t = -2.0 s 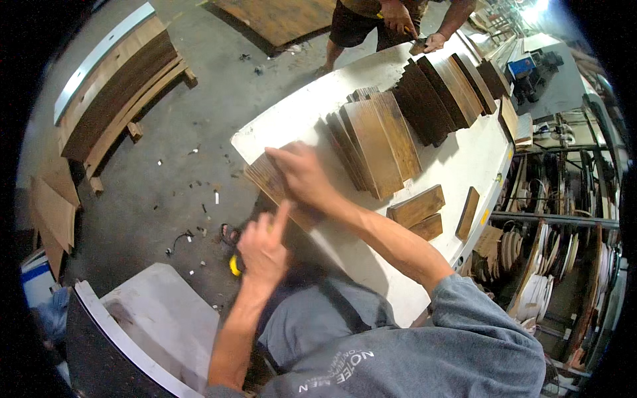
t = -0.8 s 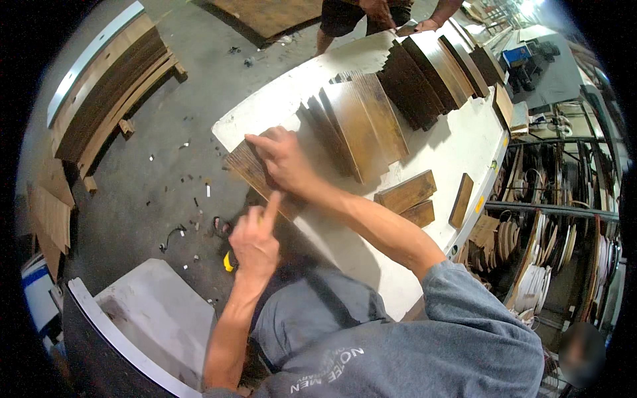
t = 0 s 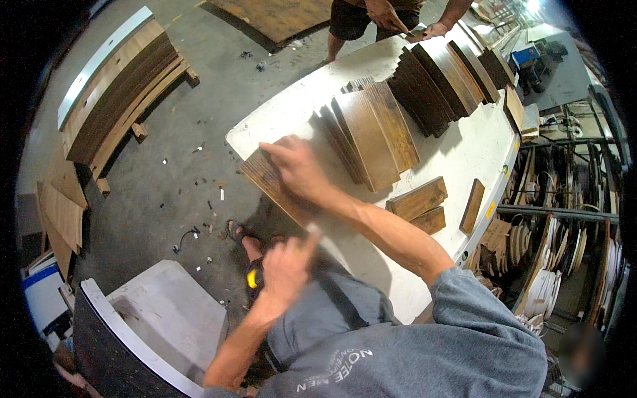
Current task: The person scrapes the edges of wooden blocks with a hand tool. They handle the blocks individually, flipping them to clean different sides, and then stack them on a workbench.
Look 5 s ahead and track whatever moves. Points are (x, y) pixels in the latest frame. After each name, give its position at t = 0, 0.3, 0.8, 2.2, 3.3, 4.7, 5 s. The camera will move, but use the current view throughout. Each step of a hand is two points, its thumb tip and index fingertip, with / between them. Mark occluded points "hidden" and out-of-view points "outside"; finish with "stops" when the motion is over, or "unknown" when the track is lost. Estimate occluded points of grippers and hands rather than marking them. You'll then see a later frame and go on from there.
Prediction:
yellow utility knife: (259, 274) (248, 275) (207, 193) hidden outside (241, 196) (231, 244)
left hand: (299, 257)/(315, 231) (290, 238)/(283, 240) (224, 168)/(221, 171) (312, 264)/(309, 245) unknown
right hand: (275, 160)/(262, 147) (274, 159)/(261, 145) (274, 157)/(262, 145) (278, 156)/(264, 144) (282, 203)/(293, 173) (280, 175)/(273, 156) (283, 171)/(272, 157)

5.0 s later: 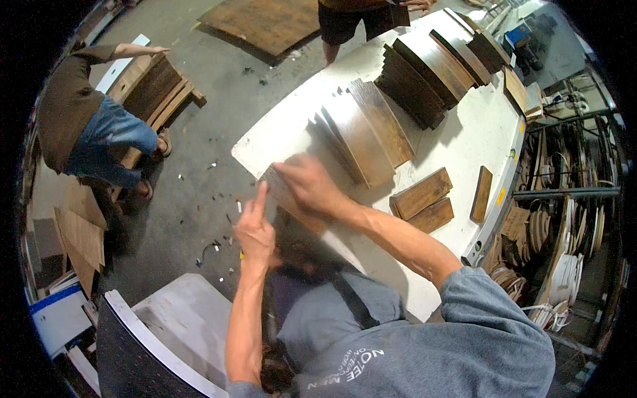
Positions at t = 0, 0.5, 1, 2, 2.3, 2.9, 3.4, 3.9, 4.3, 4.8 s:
yellow utility knife: (245, 249) (282, 286) (261, 264) (266, 202) (265, 226) (264, 269) (287, 290) (244, 194) (249, 210) (239, 228)
left hand: (261, 213)/(264, 183) (304, 254)/(310, 226) (286, 240)/(300, 208) (268, 199)/(260, 182) (288, 216)/(287, 196) (280, 226)/(272, 204) (323, 257)/(324, 235) (246, 192)/(242, 203) (263, 208)/(257, 218) (252, 210)/(257, 181)

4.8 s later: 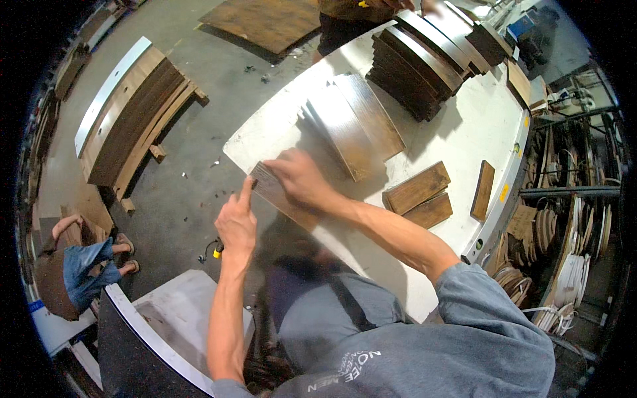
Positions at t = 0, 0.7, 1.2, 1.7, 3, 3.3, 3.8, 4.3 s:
yellow utility knife: (231, 223) (239, 199) (263, 255) (278, 295) hidden hidden (283, 290) hidden
wide brown wooden block: (287, 196) (284, 195) (281, 193) (283, 201) (281, 252) (339, 132) (359, 116) (362, 121)
left hand: (245, 206)/(248, 177) (243, 200)/(237, 184) (294, 231)/(298, 210) (286, 286)/(280, 279) (223, 247)/(237, 238) (277, 260)/(284, 259) (272, 265)/(275, 260) outside
right hand: (276, 171)/(266, 163) (276, 170)/(267, 163) (279, 169)/(269, 162) (285, 219)/(276, 181) (290, 278)/(274, 249) (326, 162)/(339, 118) (333, 134)/(353, 107) (426, 192)/(417, 171)

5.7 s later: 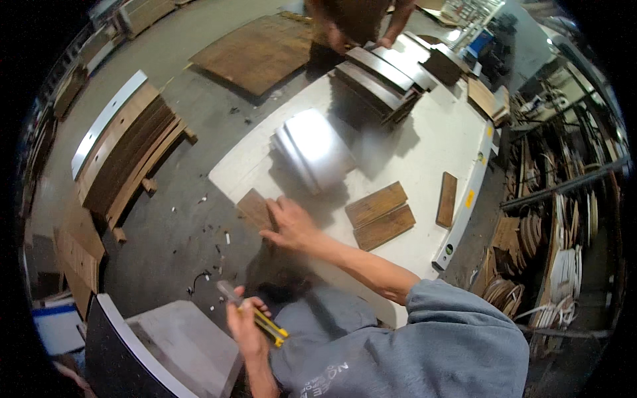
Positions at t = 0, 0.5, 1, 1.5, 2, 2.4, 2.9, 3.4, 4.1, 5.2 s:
yellow utility knife: (255, 314) (233, 255) (233, 224) (236, 279) (260, 274) (258, 297) (236, 278) (214, 258) (259, 272) (225, 268)
left hand: (246, 300)/(239, 287) (238, 253)/(226, 236) (236, 226)/(232, 204) (252, 254)/(260, 226) (267, 270)/(280, 242) (281, 279)/(293, 251) (259, 255)/(269, 229) (228, 228)/(232, 202) (271, 268)/(285, 241) (232, 236)/(232, 210)
right hand: (265, 234)/(269, 201) (261, 207)/(256, 192) (263, 205)/(256, 191) stops

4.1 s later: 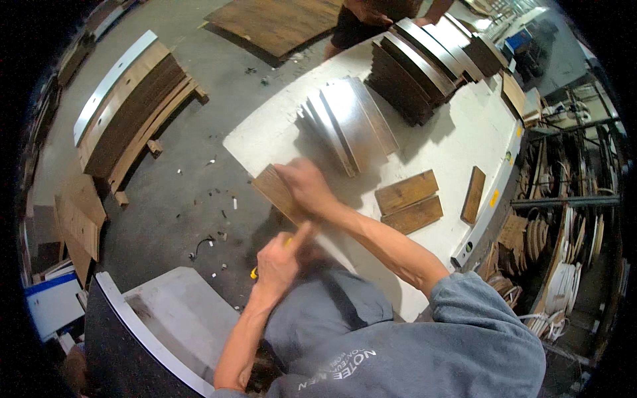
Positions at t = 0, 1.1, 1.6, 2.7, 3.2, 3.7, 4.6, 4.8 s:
yellow utility knife: (274, 255) (235, 248) hidden hidden (270, 281) (256, 229) (253, 257) (248, 260)
narrow brown wooden block: (285, 199) (287, 201) (284, 199) (295, 196) (298, 204) (292, 200) stops
left hand: (287, 250)/(306, 223) (245, 212)/(247, 183) (283, 269)/(281, 248) (272, 280)/(260, 264) (274, 278)/(262, 263) (255, 233)/(248, 211) (271, 229)/(282, 199) (262, 223)/(266, 195)
right hand: (289, 176)/(276, 166) (287, 178)/(275, 168) (279, 190)/(278, 164) (283, 182)/(285, 149) (285, 202)/(266, 175) (283, 181)/(273, 162) (284, 176)/(272, 162) (286, 175)/(272, 162)

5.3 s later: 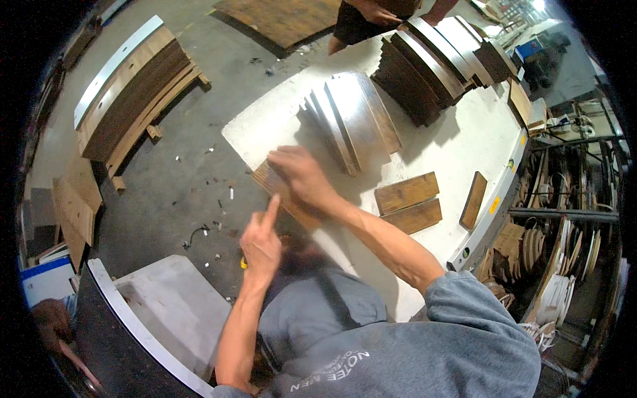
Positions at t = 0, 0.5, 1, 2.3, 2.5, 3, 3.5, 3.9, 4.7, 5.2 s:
yellow utility knife: (248, 259) (248, 257) hidden (234, 244) (233, 178) (278, 250) (260, 257) (249, 261) (224, 217) (268, 247)
left hand: (276, 227)/(283, 200) (282, 227)/(285, 199) (248, 212)/(250, 185) (258, 208)/(273, 185) (235, 186)/(243, 161) (297, 245)/(312, 219) (230, 207)/(223, 183) (255, 256)/(243, 238) (248, 187)/(257, 159) (290, 242)/(306, 220)
right hand: (284, 167)/(270, 155) (285, 166)/(271, 155) (287, 167)/(273, 154) (286, 164)/(279, 147) (286, 164)/(279, 147) (288, 164)/(279, 149) (279, 178)/(277, 152) (282, 196)/(281, 171) (288, 162)/(276, 142) (286, 158)/(276, 140)

